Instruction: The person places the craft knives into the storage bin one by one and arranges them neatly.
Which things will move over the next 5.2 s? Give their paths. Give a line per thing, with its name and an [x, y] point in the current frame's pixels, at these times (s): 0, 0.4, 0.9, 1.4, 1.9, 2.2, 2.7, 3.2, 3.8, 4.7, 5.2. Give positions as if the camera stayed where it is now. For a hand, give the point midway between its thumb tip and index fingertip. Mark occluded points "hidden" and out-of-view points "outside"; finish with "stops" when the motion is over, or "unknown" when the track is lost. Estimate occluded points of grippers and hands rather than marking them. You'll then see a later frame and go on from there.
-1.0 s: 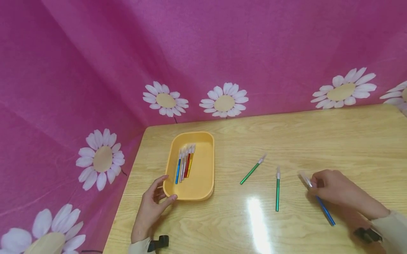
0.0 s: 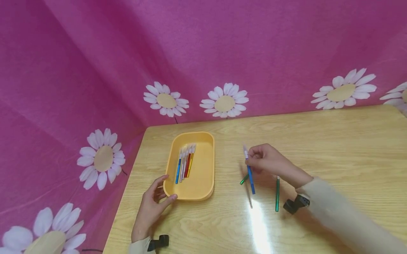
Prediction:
blue craft knife: [250, 171] [204, 152] [189, 156] [189, 162] [192, 164] stops
green craft knife: [278, 189] [278, 189] [278, 189] [278, 189] [278, 189] [278, 189] [278, 189] [278, 189] [286, 188] [243, 165] [194, 148]
right hand: [248, 162] [208, 146] [190, 152] [194, 158] [193, 156] [192, 153] [205, 146] [262, 161] [280, 183] [242, 161] [197, 145]

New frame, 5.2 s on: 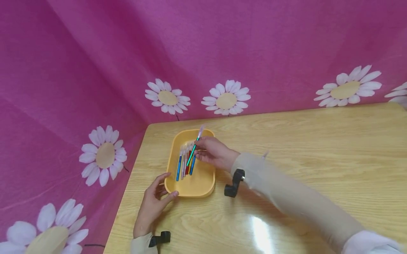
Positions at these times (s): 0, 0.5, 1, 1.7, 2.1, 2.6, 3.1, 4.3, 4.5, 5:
green craft knife: [195, 146] [197, 157] stops
green craft knife: [253, 167] [253, 167] [253, 167] [253, 167] [253, 167] [257, 163] [263, 164] [195, 154] stops
right hand: [198, 142] [196, 151] [196, 148] [209, 143] [247, 156] [260, 163] [261, 163] [198, 148] stops

